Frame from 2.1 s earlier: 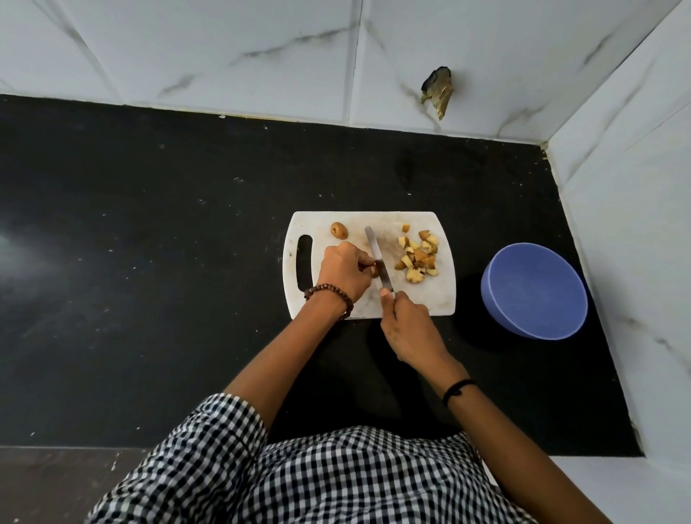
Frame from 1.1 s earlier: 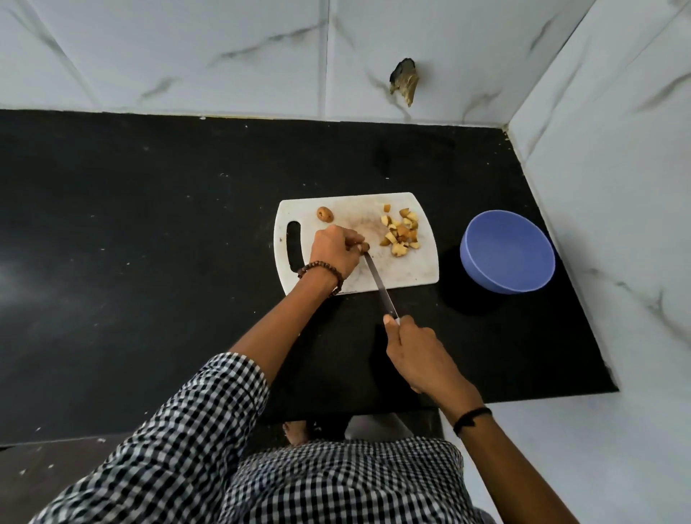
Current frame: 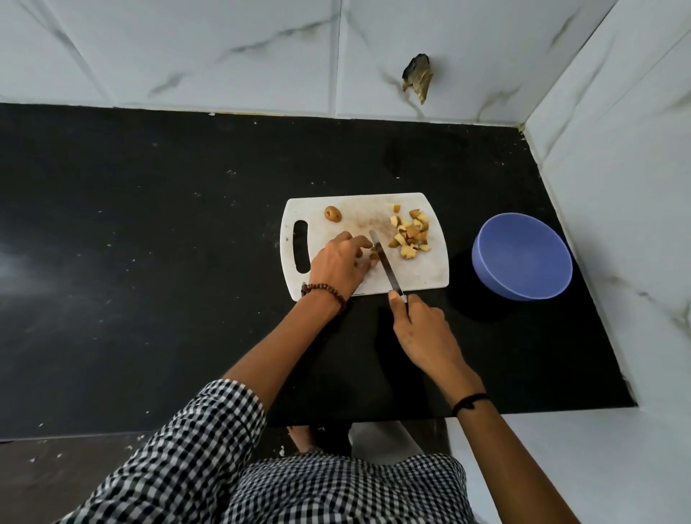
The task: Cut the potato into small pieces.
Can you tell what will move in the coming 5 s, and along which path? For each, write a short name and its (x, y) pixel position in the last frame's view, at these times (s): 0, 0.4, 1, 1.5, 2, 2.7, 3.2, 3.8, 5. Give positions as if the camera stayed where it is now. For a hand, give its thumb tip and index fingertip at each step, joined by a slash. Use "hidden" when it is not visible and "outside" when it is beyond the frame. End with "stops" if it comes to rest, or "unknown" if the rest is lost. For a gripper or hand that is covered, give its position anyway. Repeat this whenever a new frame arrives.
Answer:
kitchen knife: (397, 290) (398, 289) (392, 281) (381, 281) (378, 281) (379, 292) (405, 334) (411, 295) (386, 259)
brown-skinned potato chunk: (333, 214) (333, 214) (333, 214) (333, 214) (333, 214) (333, 214) (333, 214) (333, 214) (356, 256)
left hand: (371, 256)/(369, 244) (373, 259)/(371, 255) (366, 267)/(363, 256) (361, 257)/(362, 253) (360, 257)/(362, 251) (359, 258)/(363, 252) (357, 257)/(359, 251) (331, 250)/(330, 240) (356, 264)/(354, 252)
right hand: (392, 290)/(395, 314) (394, 290)/(396, 315) (390, 285)/(393, 307) (377, 285)/(378, 311) (371, 282)/(371, 311) (372, 294)/(379, 314) (399, 340)/(399, 365) (406, 301)/(405, 325) (384, 261)/(379, 289)

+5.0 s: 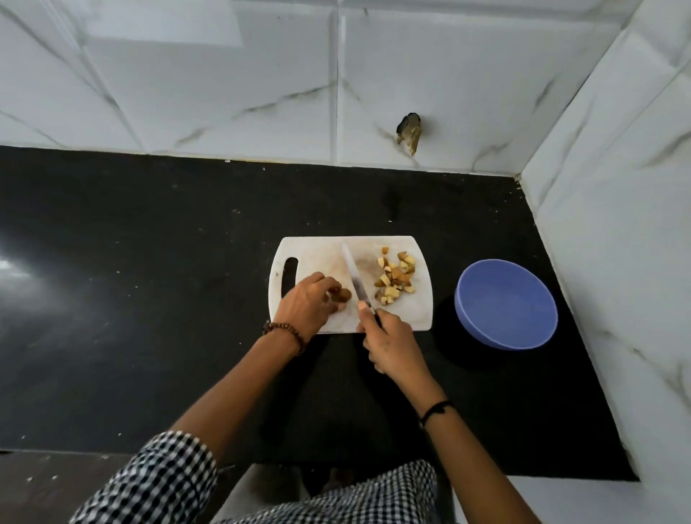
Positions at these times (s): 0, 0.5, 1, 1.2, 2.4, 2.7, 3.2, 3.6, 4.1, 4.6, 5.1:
kitchen knife: (364, 298) (370, 314) (358, 302) (358, 306) (368, 334) (378, 338) (380, 298) (358, 258) (329, 232) (368, 277) (365, 292)
brown-skinned potato chunk: (341, 294) (342, 295) (344, 287) (348, 285) (349, 286) (347, 286) (339, 289) (335, 293) (334, 294) (352, 284) (352, 285)
potato wedge: hidden hidden hidden hidden hidden hidden (354, 287) (354, 286) (330, 251) (326, 257) (326, 257)
left hand: (339, 301)/(338, 290) (339, 301)/(337, 289) (346, 295)/(347, 284) (346, 292)/(344, 284) (335, 291)/(341, 283) (342, 291)/(342, 284) (343, 296)/(339, 287) (341, 300)/(334, 294) (332, 301)/(332, 293) (353, 289)/(354, 283) (350, 288)/(349, 282)
right hand: (361, 300)/(357, 328) (367, 319)/(362, 341) (355, 306)/(359, 325) (352, 313)/(363, 323) (363, 345)/(373, 358) (373, 345)/(383, 365) (369, 315)/(384, 327) (351, 288)/(369, 268) (323, 252)/(336, 243) (366, 285)/(365, 306) (363, 295)/(367, 313)

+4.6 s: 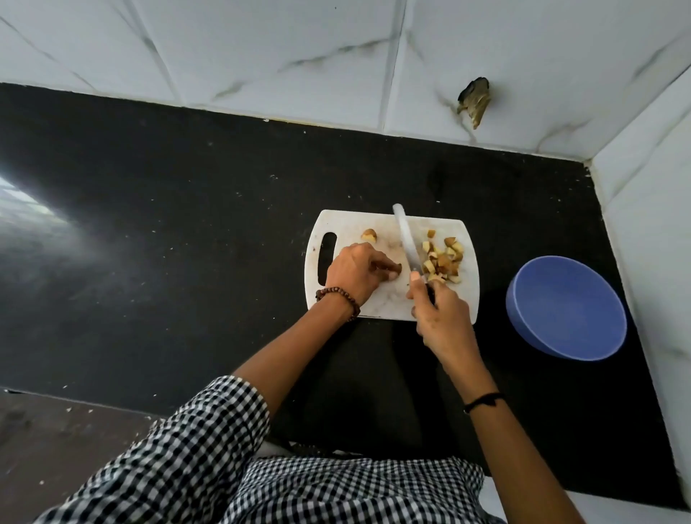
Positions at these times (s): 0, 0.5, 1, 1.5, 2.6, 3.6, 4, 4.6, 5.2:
kitchen knife: (415, 263) (409, 279) (409, 277) (411, 304) (446, 313) (418, 298) stops
left hand: (395, 273)/(396, 267) (391, 271)/(391, 265) (390, 271)/(391, 265) (386, 270)/(390, 265) (400, 270)/(402, 258) (395, 278)/(397, 269) (390, 277)/(393, 270) (385, 271)/(386, 266) (389, 267)/(379, 260)
right hand: (413, 272)/(407, 293) (408, 282)/(407, 300) (408, 282)/(406, 299) (409, 308)/(408, 332) (448, 318)/(444, 348) (414, 302)/(409, 330) stops

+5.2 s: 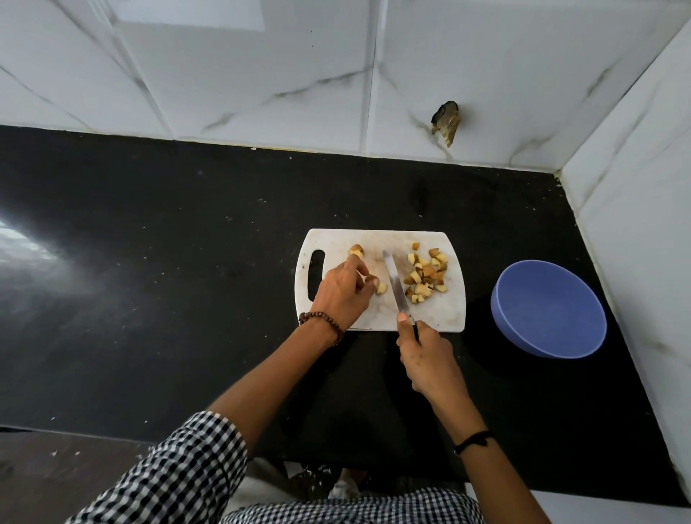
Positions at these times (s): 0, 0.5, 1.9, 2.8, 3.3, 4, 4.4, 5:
kitchen knife: (403, 306) (402, 307) (429, 357) (410, 320) (387, 304) (384, 310) (382, 308) (395, 336)
brown-skinned potato chunk: (373, 282) (383, 288) (393, 286) (373, 281) stops
left hand: (376, 279)/(366, 273) (383, 285)/(385, 281) (391, 285)/(388, 283) (374, 281)/(374, 273) (367, 280)/(369, 278) (362, 284)/(363, 277) (364, 284)/(364, 278) (367, 281)/(366, 280)
right hand: (401, 311)/(398, 337) (400, 313)/(397, 339) (423, 367)/(428, 384) (407, 325)/(409, 347) (383, 308)/(383, 335) (378, 316)/(390, 326) (375, 318)/(384, 332) (388, 349)/(396, 365)

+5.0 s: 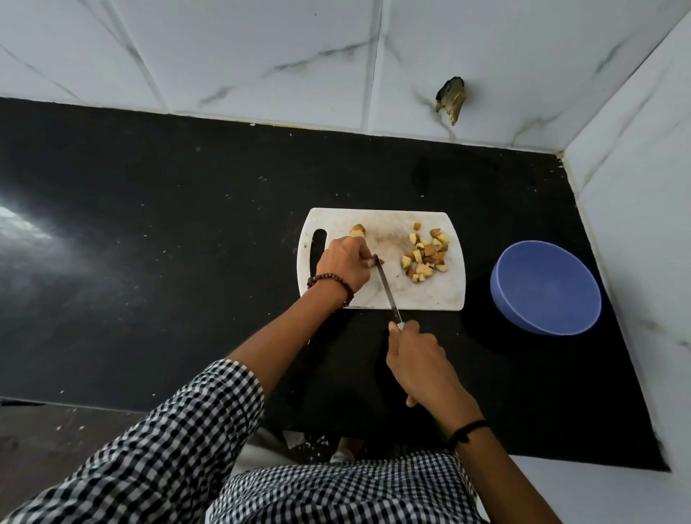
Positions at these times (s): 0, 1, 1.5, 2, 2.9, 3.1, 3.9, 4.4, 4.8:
kitchen knife: (396, 314) (417, 300) (409, 281) (398, 271) (388, 272) (388, 272) (387, 292) (409, 328) (406, 291)
potato wedge: (357, 230) (357, 230) (360, 230) (377, 261) (376, 259) (376, 258) (378, 258) (377, 260) (368, 271)
left hand: (369, 260)/(368, 260) (336, 248)/(341, 243) (353, 232)/(364, 221) (377, 264)/(375, 247) (374, 253)/(375, 250) (374, 252)/(377, 249) (369, 253)/(373, 251) (378, 255)/(380, 240) (371, 264)/(359, 264)
right hand: (390, 327)/(397, 342) (411, 307)/(415, 328) (402, 284)/(406, 306) (391, 277)/(391, 302) (382, 276)/(383, 300) (382, 278)/(385, 300) (381, 300)/(391, 318) (403, 337)/(408, 362) (398, 296)/(403, 321)

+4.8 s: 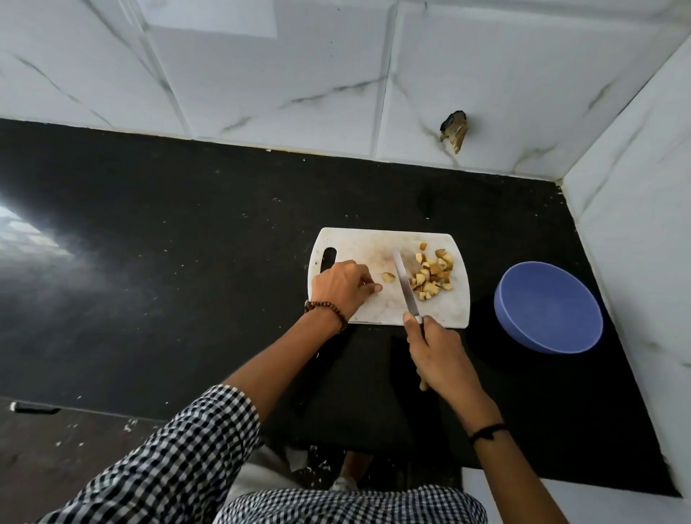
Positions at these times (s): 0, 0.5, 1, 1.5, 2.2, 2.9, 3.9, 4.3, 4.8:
kitchen knife: (412, 307) (414, 306) (405, 307) (412, 302) (411, 307) (417, 327) (433, 330) (413, 318) (403, 316)
potato wedge: (376, 287) (386, 291) (381, 291) (397, 292) (401, 290) (403, 288) (394, 297) stops
left hand: (379, 280)/(368, 281) (389, 288)/(375, 288) (384, 292)/(380, 286) (395, 291)/(396, 286) (399, 287)/(391, 284) (400, 284)/(397, 281) (396, 289)/(387, 287) (386, 290)/(386, 287) (383, 289)/(382, 283)
right hand: (405, 311)/(409, 336) (408, 312)/(406, 336) (399, 313)/(399, 336) (407, 308)/(405, 331) (403, 312)/(408, 335) (411, 337)/(418, 354) (427, 334)/(426, 361) (407, 321)/(410, 352) (395, 318)/(401, 340)

